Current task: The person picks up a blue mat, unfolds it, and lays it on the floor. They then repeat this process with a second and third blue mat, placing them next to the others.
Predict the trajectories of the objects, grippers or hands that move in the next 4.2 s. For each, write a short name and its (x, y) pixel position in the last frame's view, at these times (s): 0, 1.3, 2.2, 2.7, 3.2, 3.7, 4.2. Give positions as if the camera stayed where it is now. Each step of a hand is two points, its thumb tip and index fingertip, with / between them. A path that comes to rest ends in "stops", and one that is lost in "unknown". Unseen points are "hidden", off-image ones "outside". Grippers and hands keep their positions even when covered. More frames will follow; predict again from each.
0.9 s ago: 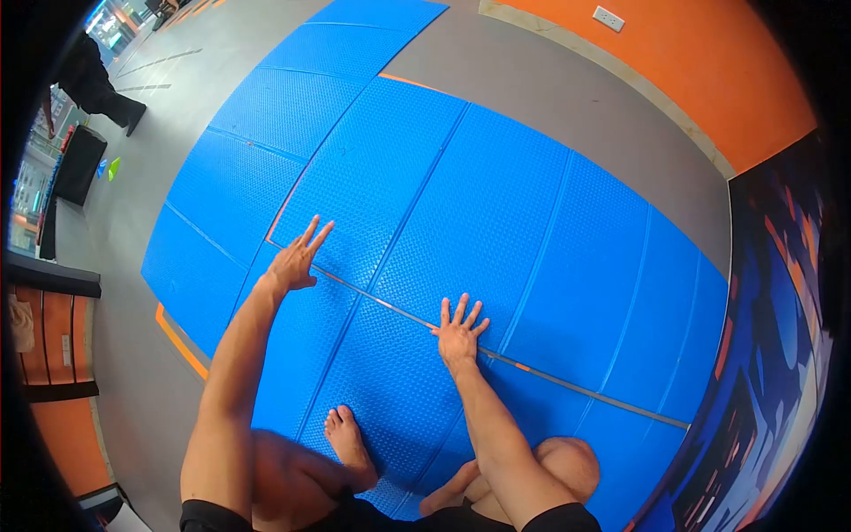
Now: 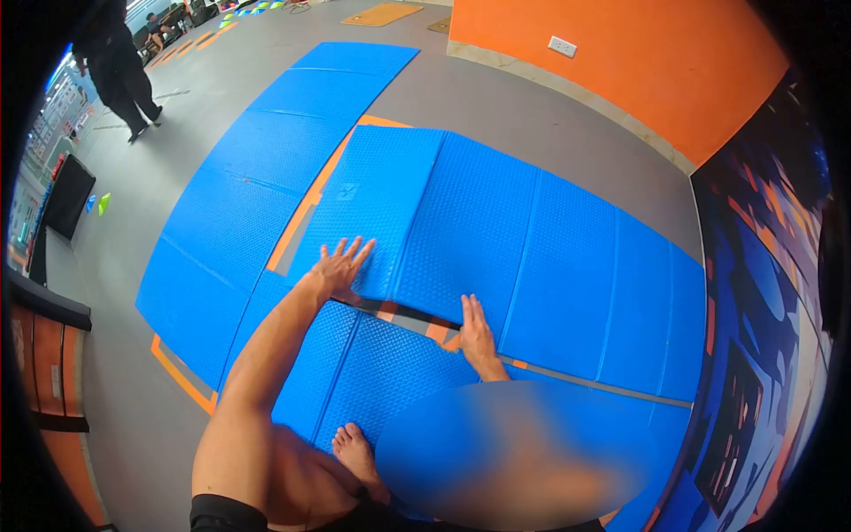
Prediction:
blue folding foam mat: (505, 250) (563, 277) (583, 288) (535, 264) (532, 261) (541, 279) (541, 279)
left hand: (354, 304)/(373, 239) (475, 304)/(508, 251) (497, 342)/(526, 319) (438, 329)/(451, 311) (424, 323)/(444, 307) (469, 280)/(474, 267) (557, 168)/(575, 134)
right hand: (470, 324)/(466, 294) (505, 297)/(513, 269) (554, 326)/(575, 292) (470, 323)/(495, 297) (467, 335)/(487, 311) (551, 261)/(552, 249) (721, 303)/(718, 251)

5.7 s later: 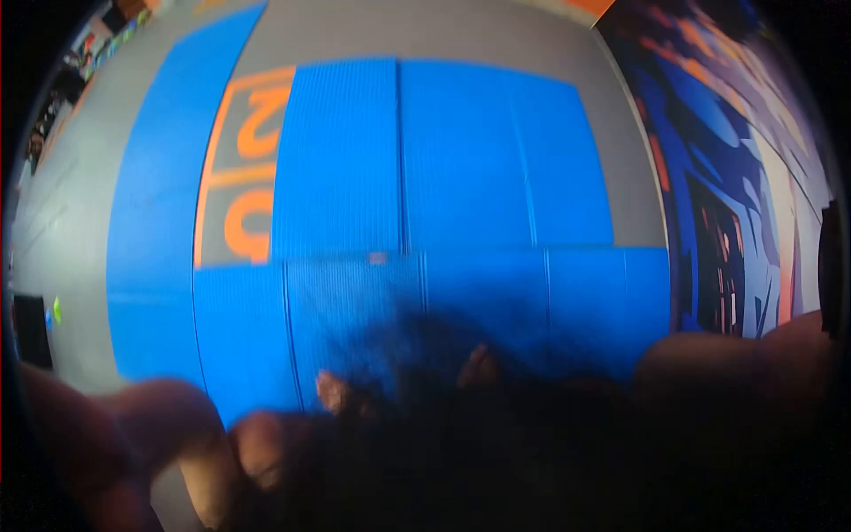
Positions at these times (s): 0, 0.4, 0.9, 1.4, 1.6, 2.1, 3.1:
right hand: (594, 313)/(571, 284) (607, 363)/(595, 346) (603, 283)/(592, 278) (621, 272)/(605, 276) (683, 308)/(662, 310) unknown

